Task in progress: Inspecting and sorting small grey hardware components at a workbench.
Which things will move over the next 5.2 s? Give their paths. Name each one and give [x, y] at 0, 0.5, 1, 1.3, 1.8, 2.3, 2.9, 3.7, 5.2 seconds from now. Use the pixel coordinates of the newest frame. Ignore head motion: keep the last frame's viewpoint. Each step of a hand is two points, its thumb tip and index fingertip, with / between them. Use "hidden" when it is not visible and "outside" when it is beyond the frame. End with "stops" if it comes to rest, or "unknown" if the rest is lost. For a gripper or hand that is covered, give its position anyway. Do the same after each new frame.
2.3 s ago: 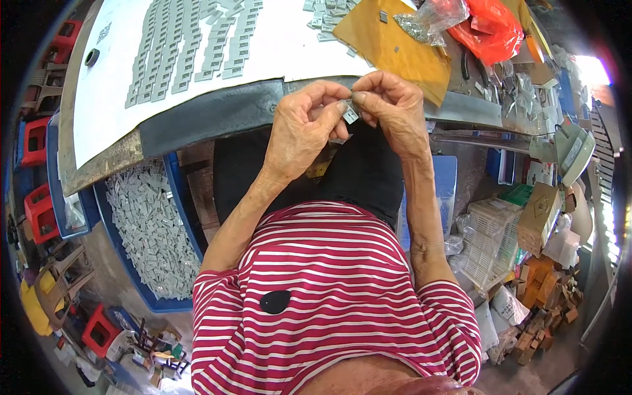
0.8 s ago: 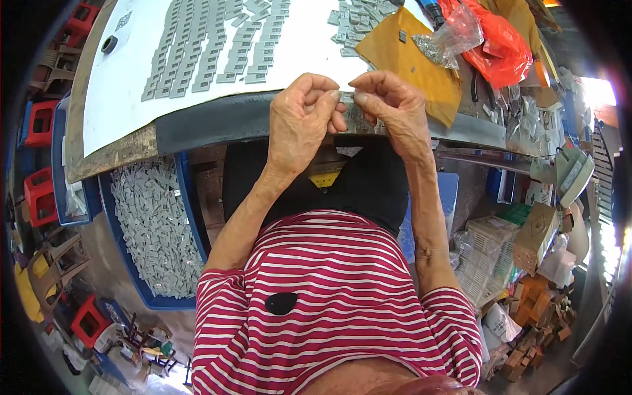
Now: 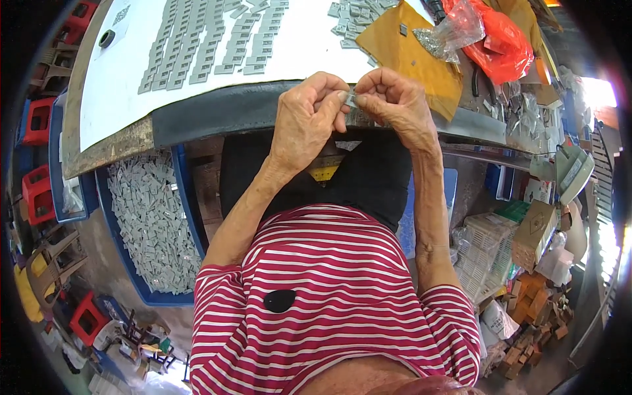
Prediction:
small grey plastic plate: [351, 101] [349, 102] [354, 99] [368, 104] [364, 81] outside outside hidden outside
left hand: [342, 93]/[348, 95] [340, 93]/[344, 95] [347, 98]/[350, 96] [361, 112]/[363, 96] [352, 87]/[356, 72] outside outside outside [348, 15]/[343, 13]
right hand: [359, 98]/[359, 90] [358, 97]/[356, 100] [363, 97]/[362, 98] [376, 101]/[376, 98] [376, 74]/[367, 75] [413, 86]/[401, 83] [418, 103]/[409, 99] [418, 108]/[411, 104] [412, 65]/[416, 62]

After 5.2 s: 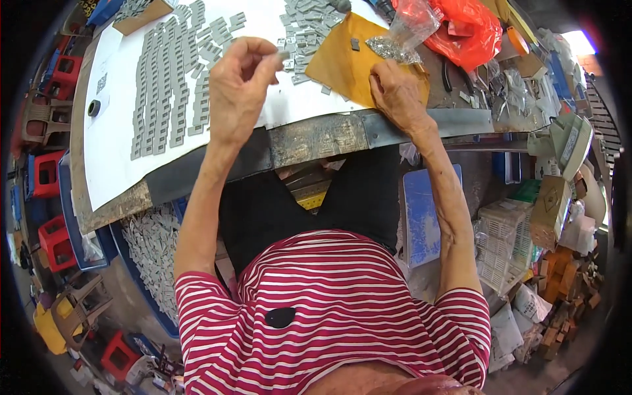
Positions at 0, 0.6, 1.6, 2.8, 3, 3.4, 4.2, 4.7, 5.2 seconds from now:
small grey plastic plate: [282, 56] [301, 112] [336, 119] [326, 121] [327, 123] [327, 127] [332, 135] [329, 127] [327, 129]
tiny metal clip: hidden [381, 69] [346, 104] hidden hidden hidden hidden hidden hidden
left hand: [280, 57]/[277, 55] [299, 118]/[303, 109] [332, 126]/[337, 114] [320, 123]/[322, 115] [321, 127]/[323, 117] [323, 129]/[327, 120] [326, 134]/[334, 127] [326, 128]/[328, 119] [325, 129]/[327, 122]
right hand: [373, 78]/[376, 74] [386, 64]/[386, 73] [350, 95]/[348, 100] [341, 122]/[337, 112] [340, 124]/[337, 116] [340, 127]/[336, 121] [341, 136]/[339, 125] [339, 125]/[337, 125] [338, 129]/[334, 126]

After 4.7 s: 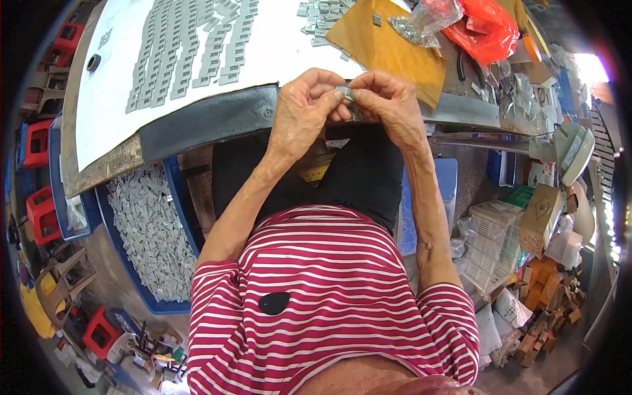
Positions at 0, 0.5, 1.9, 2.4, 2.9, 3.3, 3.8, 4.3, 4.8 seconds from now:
small grey plastic plate: [345, 93] [343, 94] [340, 73] [291, 6] outside hidden hidden hidden outside
small grey plastic plate: hidden hidden hidden hidden hidden hidden hidden outside [308, 50]
left hand: [342, 92]/[345, 84] [342, 93]/[344, 87] [330, 80]/[329, 68] [288, 6]/[281, 1] outside outside outside outside [309, 46]/[308, 40]
right hand: [355, 92]/[353, 92] [354, 96]/[350, 93] [351, 69]/[345, 70] [386, 64]/[379, 62] [407, 56]/[400, 54] [403, 54]/[400, 53] [402, 35]/[397, 35] [387, 26]/[386, 22] [385, 35]/[379, 24]

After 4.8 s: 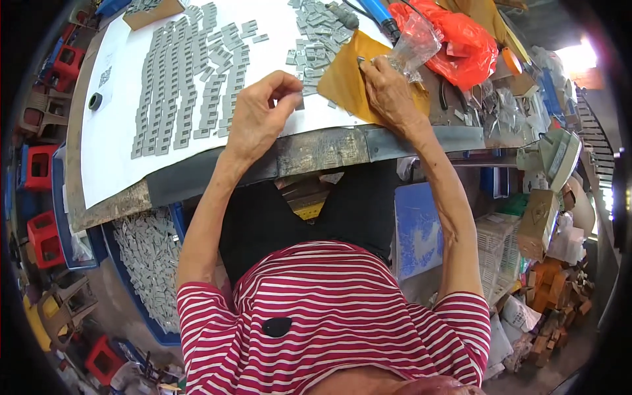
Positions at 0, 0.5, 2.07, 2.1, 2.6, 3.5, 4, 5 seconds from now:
small grey plastic plate: [298, 102] [307, 125] hidden hidden hidden hidden hidden hidden
left hand: [298, 99]/[297, 92] [305, 126]/[306, 120] [306, 134]/[307, 126] [306, 134]/[307, 126] [305, 135]/[306, 126] [310, 133]/[309, 126] [307, 135]/[307, 127] [312, 135]/[313, 127]
right hand: [369, 75]/[363, 65] [370, 62]/[370, 58] [364, 52]/[369, 50] [365, 52]/[370, 50] [359, 49]/[367, 49] [367, 51]/[374, 50] [389, 70]/[390, 74] [375, 49]/[382, 51]

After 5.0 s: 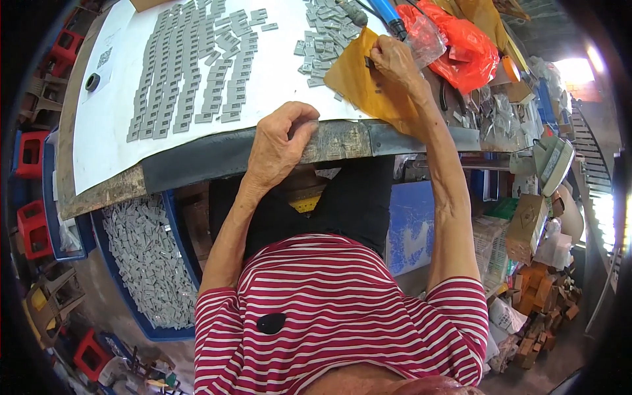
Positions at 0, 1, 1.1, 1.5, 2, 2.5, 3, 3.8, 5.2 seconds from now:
small grey plastic plate: hidden [303, 118] [302, 118] [299, 108] [315, 111] [323, 118] [325, 131] [324, 134] hidden
left hand: [313, 127]/[314, 119] [299, 121]/[298, 113] [296, 120]/[295, 112] [291, 105]/[292, 99] [310, 104]/[317, 98] [322, 122]/[323, 103] [316, 129]/[322, 123] [315, 129]/[322, 121] [318, 136]/[321, 124]
right hand: [374, 47]/[381, 49] [382, 61]/[378, 62] [382, 61]/[377, 62] [386, 71]/[385, 73] [338, 108]/[338, 106] [344, 117]/[344, 114] [336, 130]/[335, 126] [333, 132]/[331, 127] [330, 125]/[333, 128]

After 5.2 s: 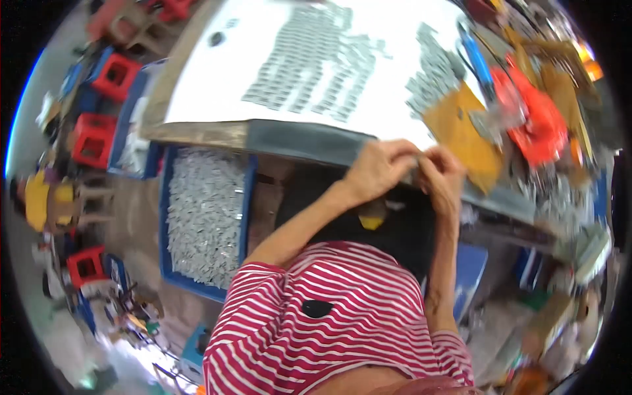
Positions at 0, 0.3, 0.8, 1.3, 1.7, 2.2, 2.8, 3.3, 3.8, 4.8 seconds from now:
small grey plastic plate: hidden hidden hidden hidden hidden hidden [402, 135] [391, 71] hidden hidden
left hand: [409, 162]/[414, 154] [403, 169]/[408, 158] [396, 162]/[395, 152] [388, 164]/[387, 153] [389, 168]/[388, 158] [397, 169]/[401, 158] [397, 136]/[396, 129] [388, 74]/[386, 70] [381, 68]/[378, 64] [380, 66]/[390, 61]
right hand: [420, 158]/[422, 162] [416, 159]/[420, 162] [407, 151]/[409, 153] [399, 150]/[400, 153] [398, 152]/[400, 154] [408, 157]/[408, 159] [422, 155]/[415, 152] [422, 183]/[417, 178] stops

